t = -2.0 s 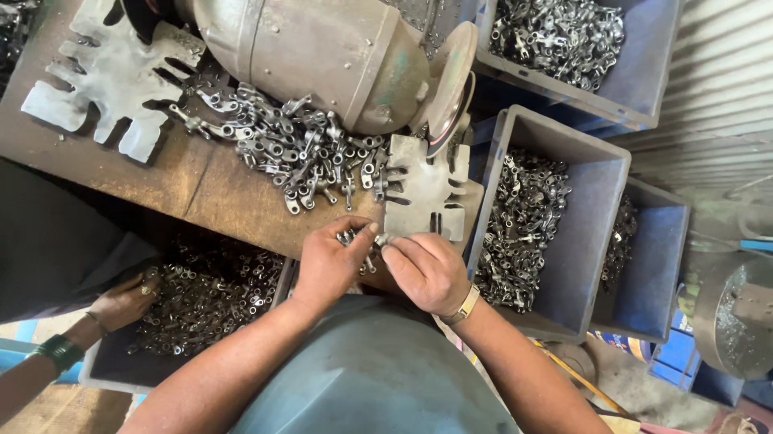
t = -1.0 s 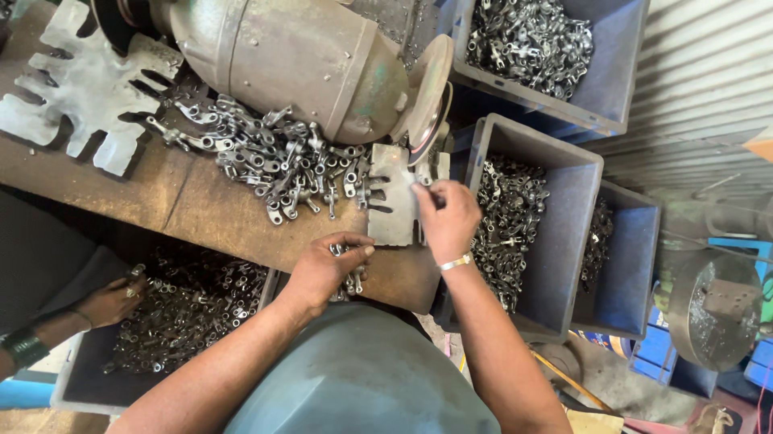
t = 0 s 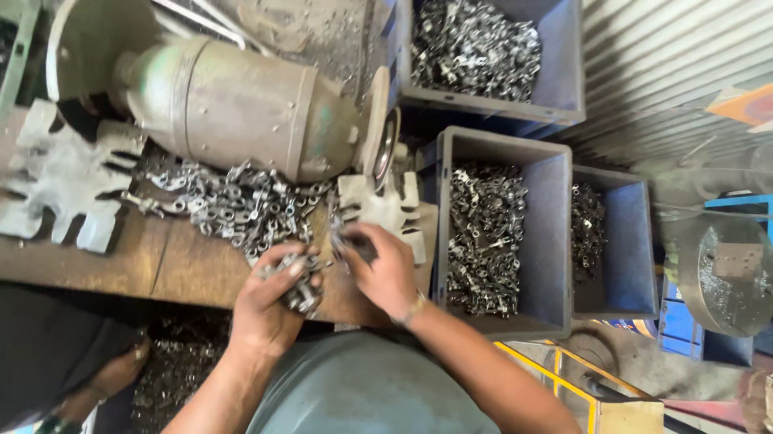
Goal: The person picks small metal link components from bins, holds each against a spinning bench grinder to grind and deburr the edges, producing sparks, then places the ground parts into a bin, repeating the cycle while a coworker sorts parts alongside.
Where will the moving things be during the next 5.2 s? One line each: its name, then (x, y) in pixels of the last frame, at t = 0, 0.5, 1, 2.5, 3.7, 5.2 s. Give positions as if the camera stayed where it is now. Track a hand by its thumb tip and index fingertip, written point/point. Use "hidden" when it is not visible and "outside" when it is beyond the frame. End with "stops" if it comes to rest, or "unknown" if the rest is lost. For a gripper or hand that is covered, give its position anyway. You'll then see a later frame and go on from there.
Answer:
small metal link: (339, 239) (420, 262) (349, 267) (384, 196) hidden hidden
small metal link: hidden hidden hidden hidden (346, 244) (387, 199)
left hand: (300, 262)/(301, 244) (441, 184)/(431, 169) (342, 272)/(340, 260) (365, 308)/(360, 295) (348, 246)/(355, 237) (256, 248)/(243, 230)
right hand: (345, 250)/(350, 232) (423, 273)/(441, 248) (355, 281)/(359, 255) (374, 206)/(397, 202) (362, 270)/(368, 245) (375, 205)/(399, 200)

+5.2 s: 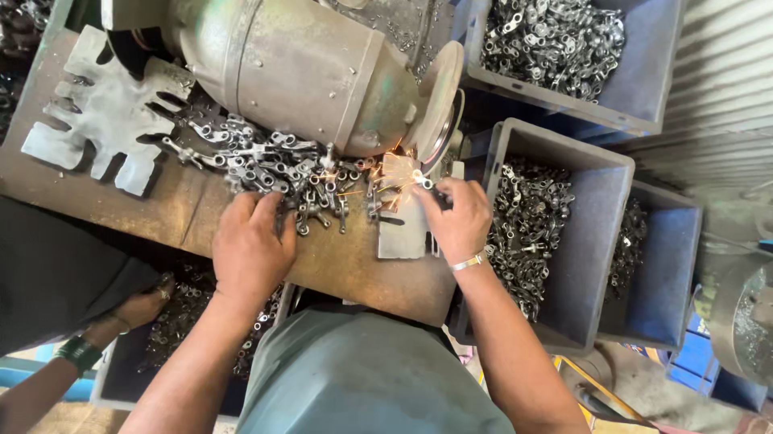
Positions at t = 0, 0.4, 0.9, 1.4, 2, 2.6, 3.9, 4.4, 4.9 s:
small metal link: hidden hidden (359, 235) (389, 242) (425, 189) (430, 192) hidden hidden hidden
left hand: (290, 216)/(280, 195) (295, 222)/(291, 207) (350, 226)/(352, 209) (386, 235)/(381, 229) (377, 246)/(373, 238) (354, 237)/(347, 221) (398, 274)/(397, 256) (386, 288)/(384, 272) (383, 251)/(378, 237)
right hand: (415, 190)/(441, 189) (435, 204)/(454, 202) (397, 249)/(403, 225) (390, 250)/(401, 224) (414, 199)/(437, 193) (416, 202)/(439, 200) (416, 201)/(438, 196) (414, 195)/(438, 195) (392, 266)/(393, 261)

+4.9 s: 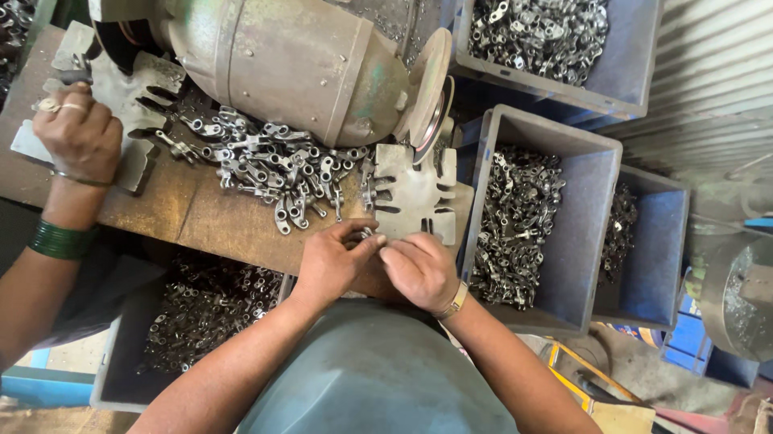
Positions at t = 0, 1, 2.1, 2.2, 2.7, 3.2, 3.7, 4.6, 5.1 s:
small metal link: hidden (398, 218) (420, 188) (411, 210) (487, 128) hidden hidden hidden hidden
small metal link: hidden hidden hidden hidden (306, 222) (375, 259) (418, 175) (493, 133) hidden
small metal link: hidden hidden hidden hidden hidden hidden (293, 227) (298, 230) (384, 235)
left hand: (377, 237)/(372, 225) (392, 220)/(389, 207) (345, 255)/(341, 242) (320, 242)/(315, 222) (309, 222)/(305, 210) (364, 234)/(377, 215) (311, 221)/(301, 203) (309, 240)/(308, 215) (377, 242)/(385, 211)
right hand: (386, 251)/(387, 246) (399, 232)/(414, 211) (405, 197)/(429, 202) (404, 212)/(426, 219) (484, 162)/(497, 166) (382, 268)/(388, 250) (408, 183)/(430, 185) (487, 160)/(497, 158) (386, 249)/(395, 225)

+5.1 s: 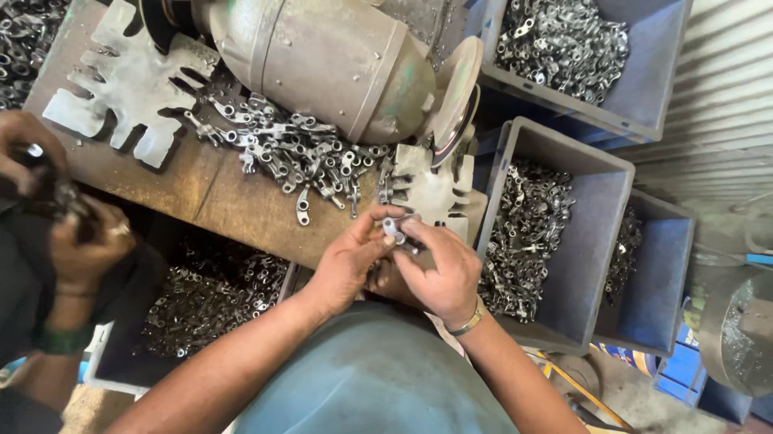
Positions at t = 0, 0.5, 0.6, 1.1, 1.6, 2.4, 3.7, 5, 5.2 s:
small metal link: (397, 234) (435, 186) (434, 181) (434, 174) hidden hidden hidden hidden hidden
small metal link: (303, 209) (303, 209) (303, 209) (305, 211) (315, 215) (436, 196) hidden hidden hidden
small metal link: hidden hidden hidden hidden hidden hidden (387, 242) (429, 183) (432, 177)
left hand: (390, 240)/(400, 211) (339, 233)/(331, 215) (325, 227)/(316, 209) (315, 227)/(299, 197) (318, 220)/(314, 214) (275, 166)/(260, 154) (375, 242)/(379, 233) (247, 177)/(229, 162) (250, 183)/(233, 159)
right hand: (399, 247)/(410, 224) (422, 195)/(445, 188) (422, 189)/(445, 187) (424, 180)/(448, 183) (524, 177)/(531, 162) (422, 202)/(443, 196) (389, 262)/(400, 230) (415, 193)/(437, 196) (422, 186)/(445, 189)

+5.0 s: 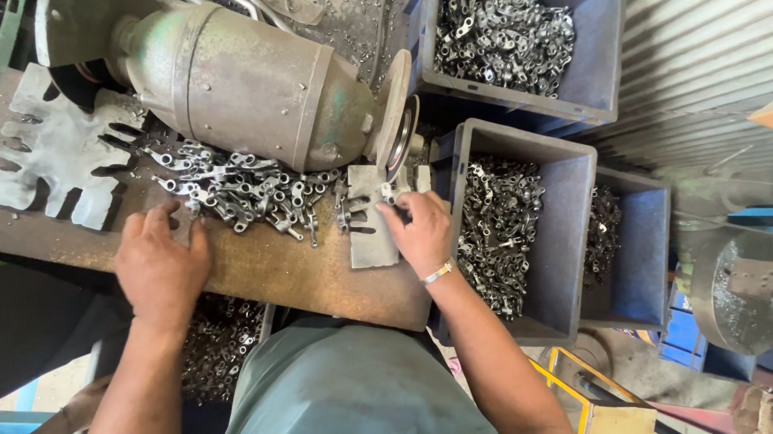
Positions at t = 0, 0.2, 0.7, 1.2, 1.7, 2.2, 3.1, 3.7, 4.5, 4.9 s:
small metal link: (191, 211) (193, 211) (191, 216) (295, 259) (392, 215) (391, 187) hidden hidden hidden hidden
small metal link: hidden hidden hidden hidden hidden hidden (348, 266) (393, 208) (394, 199) hidden
left hand: (199, 222)/(177, 209) (203, 226)/(182, 205) (206, 220)/(188, 208) (285, 268)/(290, 250) (325, 248)/(322, 234) (244, 235)/(219, 222) (327, 280)/(324, 263) (348, 259)/(342, 250) (354, 267)/(350, 259) (354, 243)/(355, 235)
right hand: (378, 209)/(400, 208) (382, 201)/(406, 201) (384, 204)/(410, 205) (416, 234)/(419, 213) (380, 225)/(401, 216) (383, 197)/(405, 196) (352, 288)/(356, 250) (382, 216)/(403, 207) (385, 210)/(407, 211) (374, 271)/(379, 262)

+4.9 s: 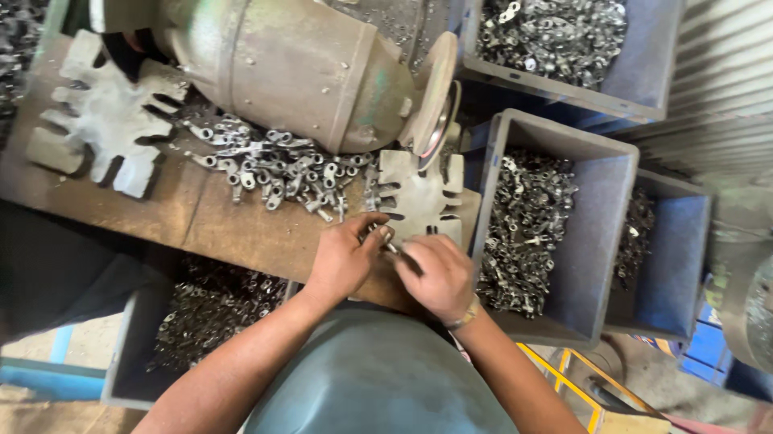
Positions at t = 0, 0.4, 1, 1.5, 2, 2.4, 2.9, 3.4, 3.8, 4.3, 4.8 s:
small metal link: hidden hidden (381, 231) (423, 199) (423, 188) (419, 175) (393, 230) hidden hidden hidden hidden
bunch of small metal links: hidden hidden hidden hidden hidden hidden hidden (330, 255) (302, 259) (303, 240) (333, 244)
small metal link: hidden hidden hidden hidden hidden hidden hidden hidden hidden (344, 209) (379, 236)
left hand: (382, 227)/(383, 219) (334, 197)/(322, 190) (375, 238)/(367, 219) (400, 236)/(397, 232) (391, 260)/(388, 264) (389, 271)/(386, 272) (386, 247)/(383, 240) (323, 235)/(335, 231) (304, 237)/(307, 241) (321, 225)/(323, 219) (360, 240)/(360, 238)
right hand: (400, 257)/(407, 248) (397, 262)/(407, 258) (379, 261)/(395, 226) (411, 207)/(427, 191) (413, 199)/(433, 187) (413, 185)/(436, 183) (396, 226)/(412, 226) (346, 224)/(356, 198) (348, 219)/(357, 194) (342, 220)/(345, 192) (379, 243)/(381, 216)

